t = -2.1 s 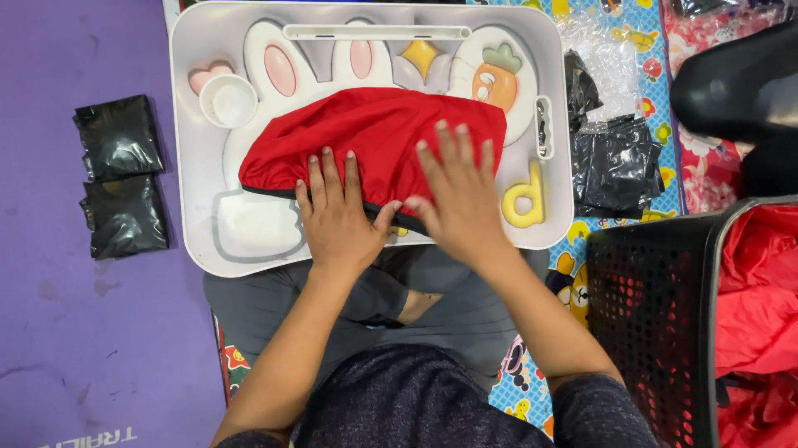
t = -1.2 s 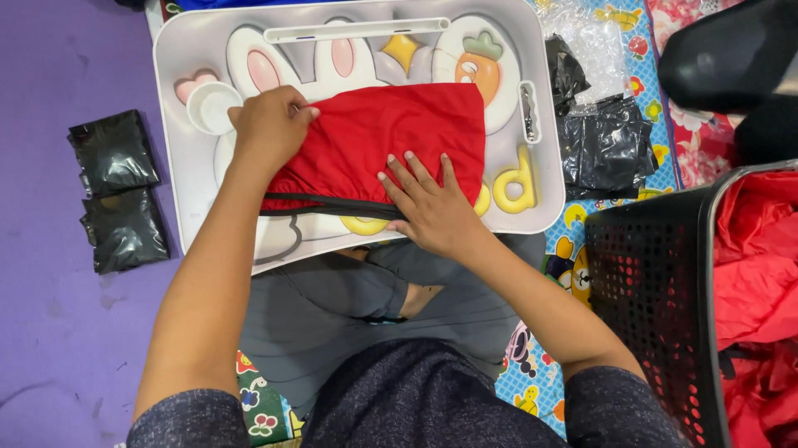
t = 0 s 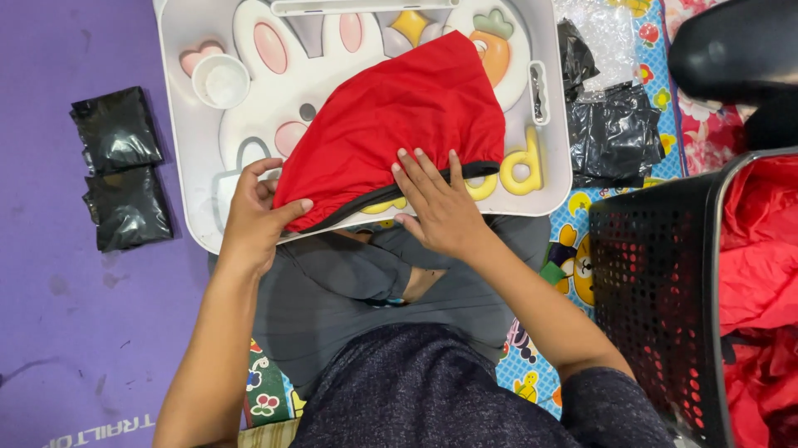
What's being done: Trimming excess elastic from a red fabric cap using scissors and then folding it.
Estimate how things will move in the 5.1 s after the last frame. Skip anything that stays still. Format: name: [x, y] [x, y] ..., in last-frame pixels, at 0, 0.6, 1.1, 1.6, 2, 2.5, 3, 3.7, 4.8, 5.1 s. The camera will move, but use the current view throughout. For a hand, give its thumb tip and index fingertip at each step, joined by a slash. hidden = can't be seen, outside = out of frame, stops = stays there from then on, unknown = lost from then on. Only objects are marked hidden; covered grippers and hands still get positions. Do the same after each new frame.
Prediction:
red fabric cap with black elastic: [397, 128] [406, 136] [420, 139] [422, 125] stops
left hand: [317, 204]/[282, 162] [353, 237]/[314, 202] [356, 203]/[377, 183] [367, 174]/[372, 168] [369, 170]/[372, 164] [368, 179]/[376, 166] [372, 177]/[375, 168] [375, 177]/[370, 169] [371, 216]/[379, 169] [362, 187]/[359, 183]
right hand: [399, 214]/[393, 166] [370, 233]/[365, 207] [420, 251]/[417, 208] [451, 189]/[449, 176] [459, 172]/[458, 173] [478, 170]/[476, 158] [476, 168]/[470, 171] [455, 172]/[469, 162] [443, 213]/[448, 175] [452, 201]/[457, 169]

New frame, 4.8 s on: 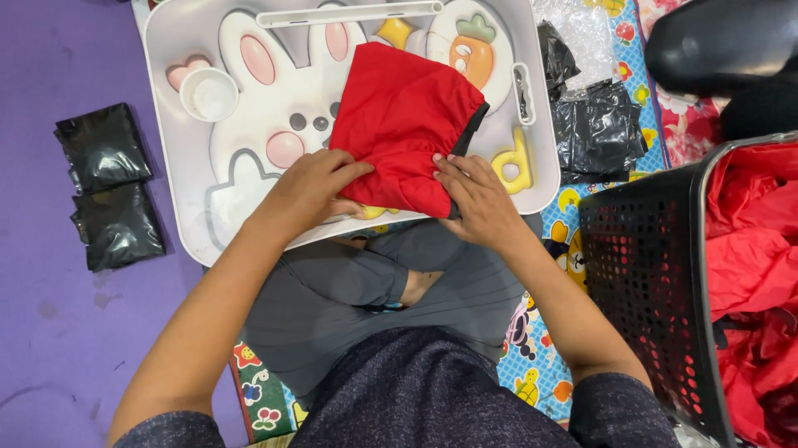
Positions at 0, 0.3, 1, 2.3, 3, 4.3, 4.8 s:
red fabric cap with black elastic: [404, 128] [406, 125] [409, 116] [410, 108] [412, 89] [402, 91] [404, 92]
left hand: [360, 212]/[367, 167] [351, 183]/[347, 180] [369, 92]/[370, 82] [373, 64]/[354, 71] [429, 113]/[425, 69] [421, 123]/[427, 83] [424, 122]/[421, 74]
right hand: [431, 207]/[434, 169] [439, 196]/[443, 163] [455, 118]/[468, 114] [448, 124]/[461, 113] [441, 134]/[466, 111] [440, 159]/[439, 136] [454, 163]/[453, 141]

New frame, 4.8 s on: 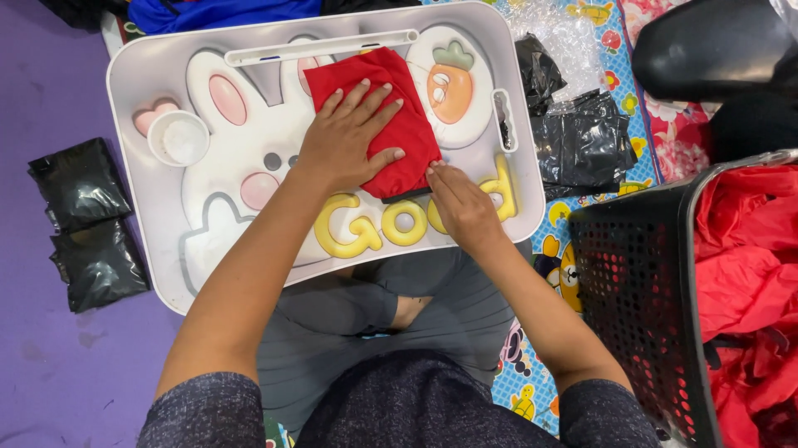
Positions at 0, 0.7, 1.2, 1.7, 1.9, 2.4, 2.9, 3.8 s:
red fabric cap with black elastic: [377, 121] [377, 121] [377, 123] [378, 130] [385, 137] [382, 135] [378, 121] [371, 121]
left hand: [400, 150]/[395, 99] [392, 143]/[393, 97] [392, 140]/[396, 103] [391, 148]/[392, 114] [390, 158]/[399, 128] [378, 164]/[389, 138] [363, 118]/[367, 127] [345, 120]/[331, 100]
right hand: [433, 192]/[430, 171] [412, 200]/[408, 170] [399, 200]/[402, 179] [408, 196]/[395, 183] [411, 203]/[399, 189] [427, 192]/[414, 165] [408, 139]/[414, 88] [406, 104]/[415, 92]

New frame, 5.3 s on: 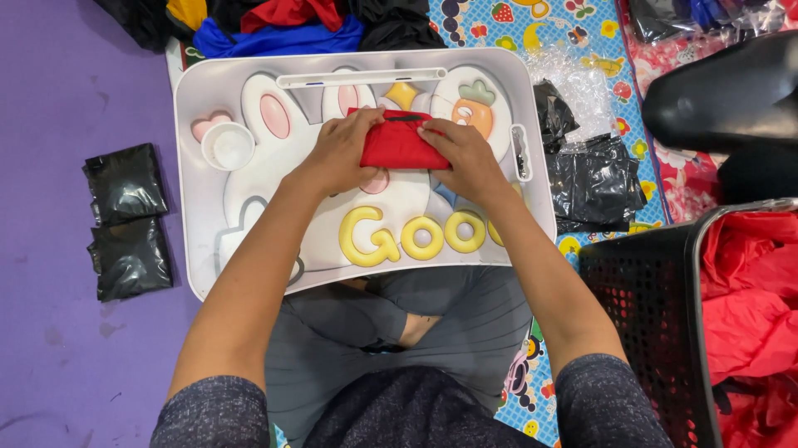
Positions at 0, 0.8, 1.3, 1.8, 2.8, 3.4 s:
red fabric cap with black elastic: [401, 141] [402, 170] [398, 170] [405, 167] [397, 163] [399, 160]
left hand: [376, 172]/[382, 122] [375, 146]/[369, 147] [422, 178]/[410, 141] [419, 197]/[408, 143] [390, 187]/[368, 136] [419, 156]/[401, 114]
right hand: [431, 159]/[420, 129] [423, 156]/[449, 125] [420, 178]/[427, 150] [397, 199]/[410, 147] [384, 153]/[390, 109] [392, 162]/[395, 119]

